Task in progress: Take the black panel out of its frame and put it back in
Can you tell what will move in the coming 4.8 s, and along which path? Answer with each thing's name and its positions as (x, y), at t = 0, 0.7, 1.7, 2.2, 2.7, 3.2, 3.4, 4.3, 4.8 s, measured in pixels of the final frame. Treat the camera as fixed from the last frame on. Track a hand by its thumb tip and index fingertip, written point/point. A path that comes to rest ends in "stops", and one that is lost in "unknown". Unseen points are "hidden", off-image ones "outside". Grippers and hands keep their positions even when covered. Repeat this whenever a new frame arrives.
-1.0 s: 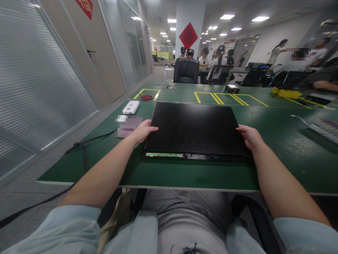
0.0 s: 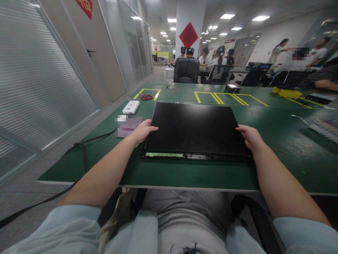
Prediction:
left hand: (159, 130)/(157, 124) (160, 130)/(157, 124) (161, 131)/(158, 123) (160, 132)/(157, 118) (160, 132)/(156, 118) (160, 131)/(156, 116) (160, 130)/(155, 114) stops
right hand: (235, 130)/(235, 126) (235, 130)/(234, 126) (236, 130)/(234, 126) (235, 131)/(235, 125) (235, 130)/(237, 123) (235, 129)/(237, 122) (235, 129)/(238, 122) stops

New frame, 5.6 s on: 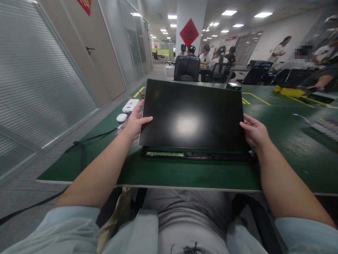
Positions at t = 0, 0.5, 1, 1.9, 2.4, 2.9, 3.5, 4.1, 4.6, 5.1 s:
black flat display panel: (193, 116) (185, 125) (189, 126) (192, 129) (192, 130) stops
left hand: (154, 120)/(147, 100) (151, 121)/(151, 111) (154, 123)/(155, 116) (160, 127)/(157, 121) (161, 128)/(158, 123) (162, 129)/(159, 122) (162, 130)/(158, 123) (161, 128)/(158, 122) (161, 126)/(157, 120) (160, 130)/(158, 125)
right hand: (238, 124)/(242, 116) (238, 126)/(238, 121) (238, 129)/(237, 124) unknown

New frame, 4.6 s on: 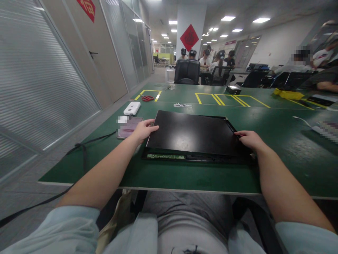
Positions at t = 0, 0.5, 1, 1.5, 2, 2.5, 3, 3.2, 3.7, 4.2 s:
left hand: (161, 128)/(158, 122) (161, 133)/(159, 127) (158, 132)/(158, 125) (153, 132)/(158, 127) (153, 132)/(158, 127) (155, 125)/(153, 119) (157, 123)/(152, 117) (159, 122)/(157, 118) (156, 122)/(157, 122) (163, 126)/(158, 123)

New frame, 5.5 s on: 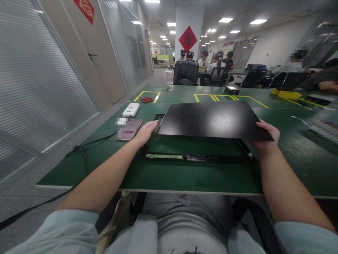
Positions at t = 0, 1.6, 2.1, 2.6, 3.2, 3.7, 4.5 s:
black flat display panel: (212, 120) hidden (257, 121) (235, 120) (204, 120) (189, 122) (191, 130)
left hand: (158, 122)/(159, 123) (161, 131)/(162, 128) (161, 131)/(162, 128) (160, 128)/(159, 123) (155, 124)/(154, 118) (149, 121)/(148, 114) (155, 127)/(152, 122)

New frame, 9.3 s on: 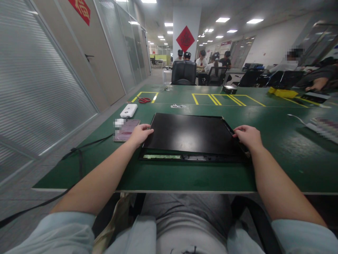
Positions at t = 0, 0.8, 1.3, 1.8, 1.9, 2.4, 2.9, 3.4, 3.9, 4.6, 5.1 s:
left hand: (156, 132)/(153, 129) (157, 133)/(153, 132) (155, 134)/(154, 135) (156, 135)/(154, 133) (156, 135)/(155, 131) (153, 134)/(150, 123) (150, 133)/(154, 126) (150, 135)/(155, 128) (151, 134)/(157, 130) (150, 134)/(155, 126) (150, 129)/(151, 120)

